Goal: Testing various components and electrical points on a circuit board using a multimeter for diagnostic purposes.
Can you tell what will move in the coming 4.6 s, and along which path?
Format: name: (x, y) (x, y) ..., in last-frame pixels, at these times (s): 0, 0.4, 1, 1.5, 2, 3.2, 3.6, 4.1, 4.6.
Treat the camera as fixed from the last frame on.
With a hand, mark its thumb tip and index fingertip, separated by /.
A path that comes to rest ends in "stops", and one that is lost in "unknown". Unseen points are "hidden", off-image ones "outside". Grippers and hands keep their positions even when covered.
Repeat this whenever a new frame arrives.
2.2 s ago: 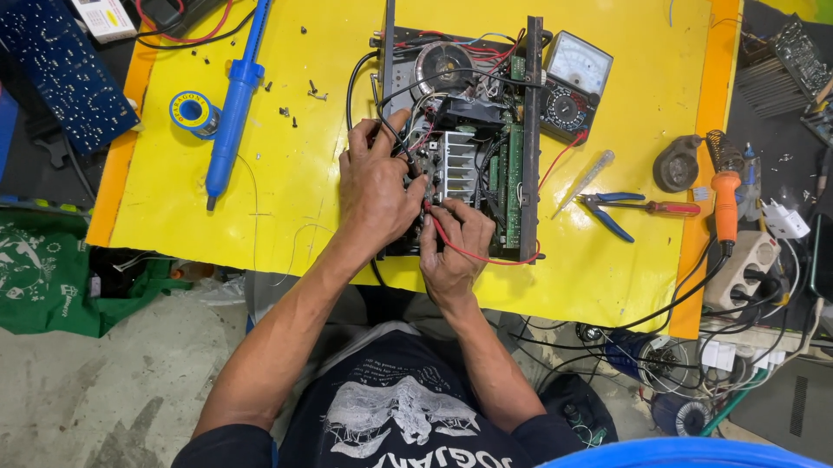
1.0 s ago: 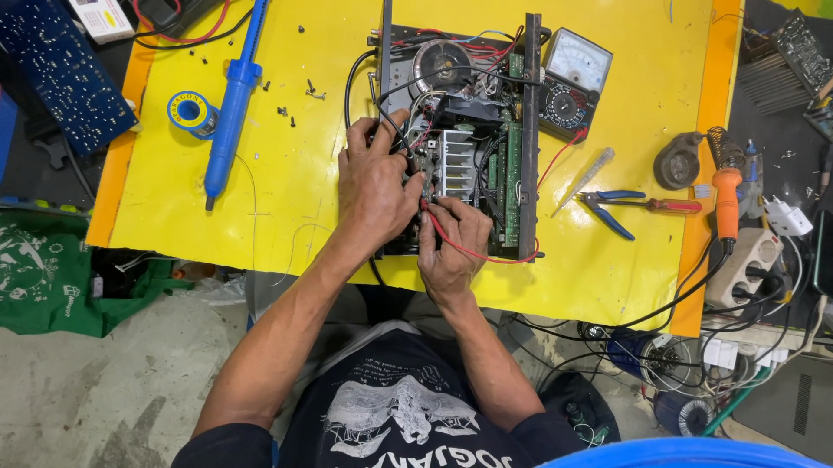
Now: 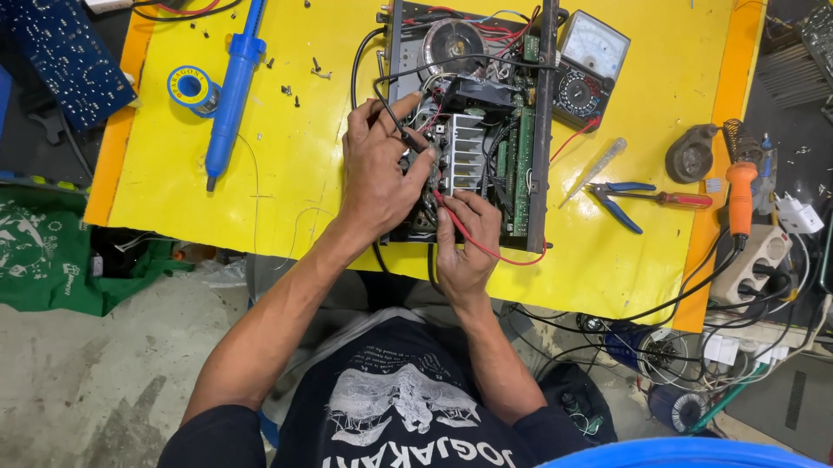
red multimeter probe: (453, 217) (445, 213) (451, 202) (454, 242) (451, 241) (446, 237) stops
black multimeter probe: (411, 142) (401, 178) (398, 176) (411, 184) stops
left hand: (427, 153)/(426, 155) (417, 184)/(417, 182) (417, 182)/(418, 177) (421, 202)/(416, 199) stops
right hand: (443, 210)/(446, 199) (432, 208)/(434, 199) (438, 196)/(440, 189) (444, 235)/(447, 230) (439, 234)/(443, 231) (438, 233)/(440, 228) stops

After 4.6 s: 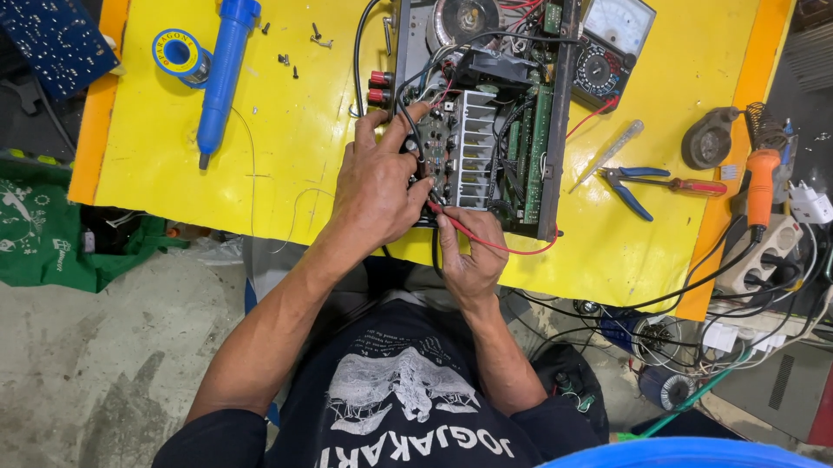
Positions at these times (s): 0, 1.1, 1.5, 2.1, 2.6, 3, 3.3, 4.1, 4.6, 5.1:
red multimeter probe: (452, 222) (449, 221) (448, 221) (466, 267) (558, 239) (552, 240) (551, 240) (551, 241) (552, 241) (552, 230)
black multimeter probe: (422, 169) (422, 166) (421, 165) (426, 171) (432, 195) (419, 198) (417, 195) (420, 188) stops
left hand: (426, 184)/(419, 180) (424, 182)/(419, 177) (425, 181)/(420, 177) (435, 182)/(430, 179) (449, 193)/(447, 190) (443, 192)/(439, 192) (438, 194)/(431, 195) stops
right hand: (441, 216)/(445, 212) (437, 216)/(442, 212) (435, 214)/(441, 208) (453, 260)/(457, 253) (543, 222)/(553, 215) (536, 221)/(543, 219) (536, 219)/(542, 218) (539, 220)/(545, 217) (538, 219)/(546, 218) (540, 209)/(548, 207)

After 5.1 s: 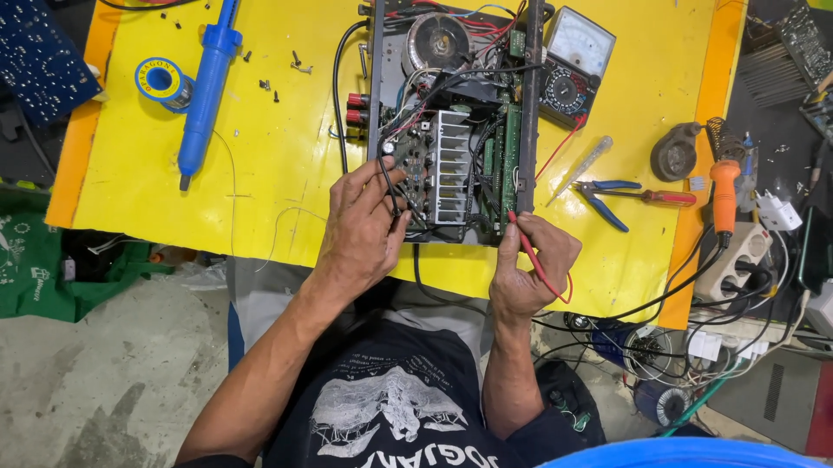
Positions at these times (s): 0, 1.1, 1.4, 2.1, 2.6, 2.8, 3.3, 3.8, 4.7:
red multimeter probe: (525, 242) (527, 216) (535, 207) (532, 201) (532, 199) (532, 199) (533, 198) (533, 198) (541, 195)
right hand: (512, 222)/(519, 219) (510, 199)/(518, 195) (513, 188)/(522, 184) (513, 182)/(519, 180) (513, 180)/(519, 177) (511, 180)/(518, 176) (513, 179)/(518, 174) (514, 180)/(520, 174) (522, 179)/(529, 174)

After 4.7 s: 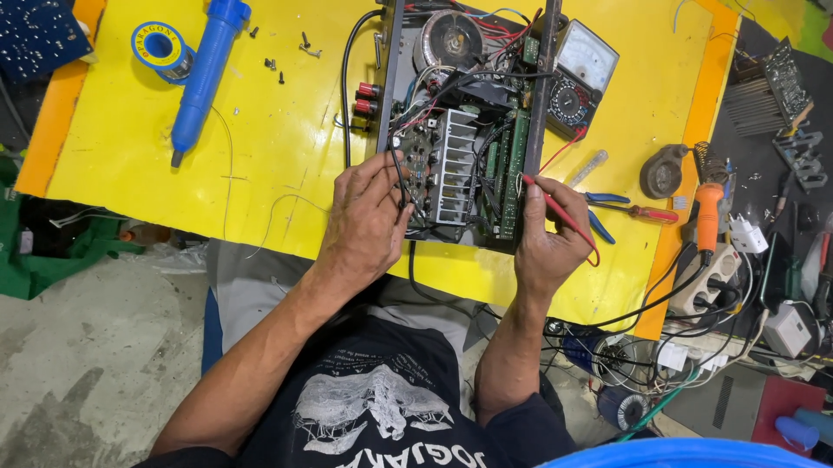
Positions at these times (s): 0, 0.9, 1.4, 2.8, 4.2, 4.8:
red multimeter probe: (551, 202) (545, 199) (542, 202) (540, 205) (545, 193) (546, 174)
right hand: (533, 184)/(540, 180) (527, 181)/(533, 178) (523, 181)/(526, 180) (520, 182)/(525, 178) (526, 174)/(531, 173) (529, 157)/(535, 152)

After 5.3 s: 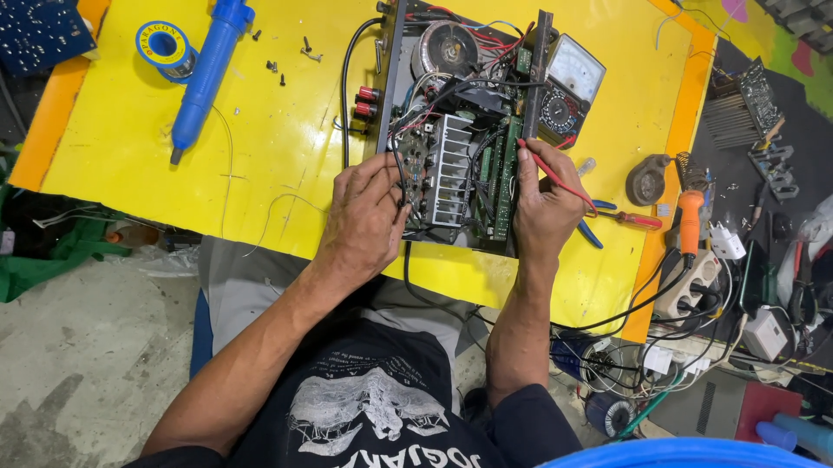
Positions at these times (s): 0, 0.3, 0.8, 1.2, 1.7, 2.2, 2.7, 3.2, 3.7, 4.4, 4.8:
red multimeter probe: (543, 165) (543, 164) (543, 161) (544, 159) (545, 157) (544, 155) (546, 155) (544, 153) (545, 153) (542, 145) (536, 161)
right hand: (523, 150)/(529, 143) (525, 150)/(529, 143) (525, 146)/(528, 140) (526, 143)/(529, 138) (528, 143)/(533, 137) (527, 140)/(532, 134) (528, 140)/(532, 134) (525, 140)/(530, 134) (528, 138)/(532, 132) (524, 131)/(529, 125) (519, 147)/(523, 144)

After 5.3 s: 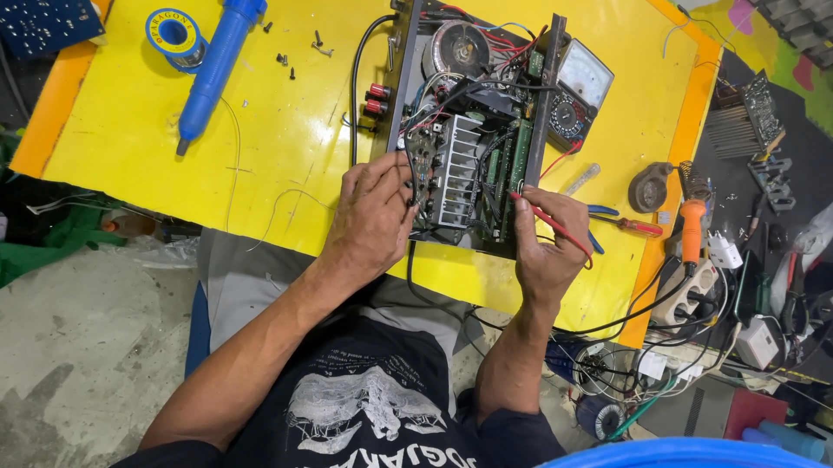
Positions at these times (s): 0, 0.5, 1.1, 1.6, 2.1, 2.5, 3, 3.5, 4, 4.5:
red multimeter probe: (540, 213) (562, 200) (526, 144) (525, 144) (517, 176) (447, 257) (449, 190) (448, 186) (444, 184) (442, 182)
right hand: (522, 196)/(527, 193) (536, 181)/(538, 174) (507, 139)/(504, 144) (504, 141)/(502, 143) (493, 172)/(496, 170) (424, 248)/(433, 240) (438, 185)/(441, 170) (434, 175)/(437, 167) stops

